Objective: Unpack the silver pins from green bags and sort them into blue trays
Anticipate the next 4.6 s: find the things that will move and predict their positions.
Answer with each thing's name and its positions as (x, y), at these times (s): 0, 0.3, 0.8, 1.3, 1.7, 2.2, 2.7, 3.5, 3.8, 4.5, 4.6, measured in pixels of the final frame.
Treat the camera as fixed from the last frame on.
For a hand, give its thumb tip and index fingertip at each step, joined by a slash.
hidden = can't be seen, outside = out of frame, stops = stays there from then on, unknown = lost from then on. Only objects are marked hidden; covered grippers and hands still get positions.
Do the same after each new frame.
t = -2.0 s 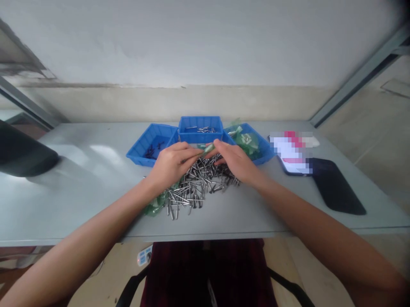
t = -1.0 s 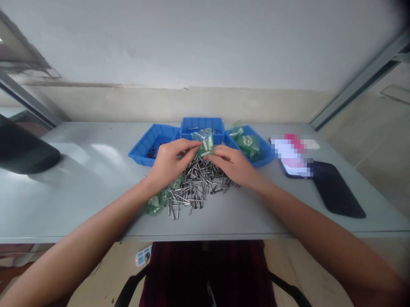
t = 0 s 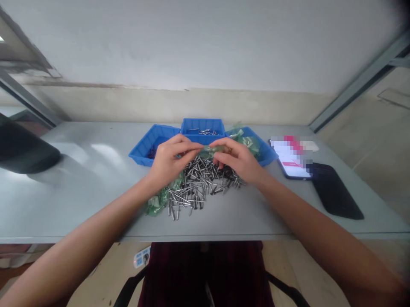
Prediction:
small green bag of pins: (208, 152) (209, 149) (209, 143) (245, 136) (247, 142) stops
small green bag of pins: hidden hidden hidden hidden hidden hidden hidden (181, 157) (180, 145) (174, 133) (185, 134)
green bag with shiny contents: (156, 204) (156, 204) (156, 204) (156, 204) (156, 204) (154, 201) (146, 206) (145, 207) (145, 207) (147, 206) (151, 207)
pile of silver pins: (202, 181) (202, 181) (202, 181) (202, 181) (202, 181) (202, 181) (202, 181) (202, 181) (197, 182) (203, 178) (196, 187)
left hand: (199, 149)/(204, 149) (200, 152)/(206, 150) (201, 151)/(204, 151) (197, 156)/(200, 156) (194, 154)/(197, 155) (189, 164)/(187, 167) (179, 174)/(182, 176) (183, 147)/(192, 143) (180, 136)/(186, 131) (171, 127)/(178, 121) (176, 123)/(181, 115)
right hand: (214, 154)/(209, 149) (220, 146)/(215, 151) (217, 152)/(223, 152) (257, 126)/(250, 121) (254, 129)/(251, 122) (215, 163)/(211, 164) (214, 164)/(211, 164) (191, 211)/(187, 196) (146, 244)/(136, 226) (169, 211)/(165, 193) (187, 185)/(185, 170)

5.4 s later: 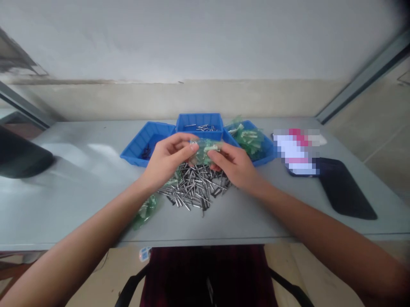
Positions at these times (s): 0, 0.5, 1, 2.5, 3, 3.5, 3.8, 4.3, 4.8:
small green bag of pins: (204, 152) (205, 155) (206, 154) (206, 143) (204, 147) (208, 151) stops
left hand: (198, 147)/(199, 144) (197, 155)/(198, 155) (197, 156)/(198, 156) (200, 160)/(203, 136) (196, 151)/(199, 138) (203, 154)/(201, 148) (205, 156)/(200, 154) (204, 159)/(197, 160) (204, 157)/(197, 161)
right hand: (209, 154)/(211, 161) (207, 155)/(210, 163) (207, 153)/(211, 164) (211, 151)/(213, 130) (212, 151)/(207, 132) (216, 145)/(213, 143) (212, 150)/(208, 143) (204, 160)/(206, 160) (205, 158)/(209, 160)

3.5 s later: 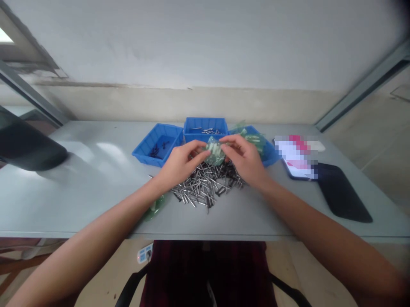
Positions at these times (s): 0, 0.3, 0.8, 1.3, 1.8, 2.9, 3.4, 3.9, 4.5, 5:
left hand: (210, 154)/(208, 149) (212, 155)/(207, 154) (211, 158)/(204, 159) (212, 156)/(204, 160) (210, 156)/(204, 159) (212, 157)/(200, 163) (210, 158)/(198, 164) (211, 157)/(198, 162) (210, 157)/(198, 163) (210, 150)/(203, 159)
right hand: (222, 146)/(220, 144) (218, 150)/(214, 144) (211, 159)/(213, 160) (212, 157)/(215, 160) (211, 158)/(213, 161) (213, 156)/(216, 161) (213, 160)/(214, 162) (213, 160)/(214, 160) (213, 161)/(214, 161) (217, 151)/(226, 160)

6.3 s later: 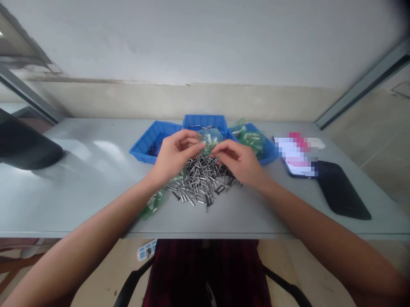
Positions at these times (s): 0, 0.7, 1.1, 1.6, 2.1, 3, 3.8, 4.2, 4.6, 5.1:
small green bag of pins: (210, 141) (212, 143) (212, 145) (238, 132) (245, 135) (250, 137) stops
left hand: (206, 146)/(202, 139) (207, 145)/(206, 145) (207, 148)/(207, 147) (211, 161)/(215, 160) (205, 163)/(209, 166) (204, 167)/(204, 170) (209, 152)/(209, 154) (212, 156)/(216, 141) (213, 160)/(215, 148) (212, 159)/(213, 154)
right hand: (217, 153)/(214, 154) (218, 149)/(225, 143) (217, 152)/(220, 133) (250, 130)/(241, 121) (256, 129)/(248, 127) (220, 157)/(211, 158) (215, 158)/(212, 161) (213, 156)/(212, 164) (213, 156)/(210, 164) (215, 149)/(212, 155)

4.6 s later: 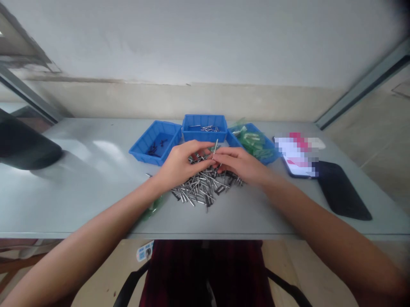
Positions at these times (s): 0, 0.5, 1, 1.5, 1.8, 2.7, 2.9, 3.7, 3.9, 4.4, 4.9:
left hand: (213, 161)/(215, 149) (212, 161)/(213, 155) (210, 157)/(214, 153) (209, 151)/(210, 152) (211, 154)/(211, 157) (209, 154)/(209, 155) (209, 154)/(209, 153) (213, 160)/(210, 164) (214, 159)/(210, 163) (213, 155)/(209, 156) (211, 154)/(207, 154)
right hand: (213, 157)/(210, 166) (215, 151)/(212, 156) (223, 143)/(220, 148) (212, 158)/(213, 164) (209, 163)/(211, 169) (217, 159)/(210, 152) (217, 159)/(211, 154) (218, 159)/(211, 150) (218, 159)/(211, 154) (214, 162)/(214, 166) (212, 168)/(208, 151)

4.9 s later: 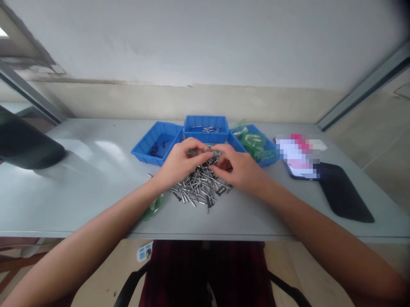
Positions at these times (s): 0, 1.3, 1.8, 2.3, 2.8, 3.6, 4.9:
single silver pin: (215, 157) (214, 159) (214, 157) (216, 155) (215, 159) (215, 160) (211, 148)
left hand: (212, 155)/(208, 155) (214, 161)/(216, 163) (213, 158)/(212, 160) (212, 154)/(210, 156) (213, 155)/(209, 158) (215, 163)/(211, 167) (207, 146)/(201, 157)
right hand: (213, 168)/(210, 152) (212, 175)/(203, 154) (213, 172)/(205, 149) (218, 161)/(213, 157) (218, 164)/(214, 164) (219, 160)/(215, 160) (220, 154)/(216, 147)

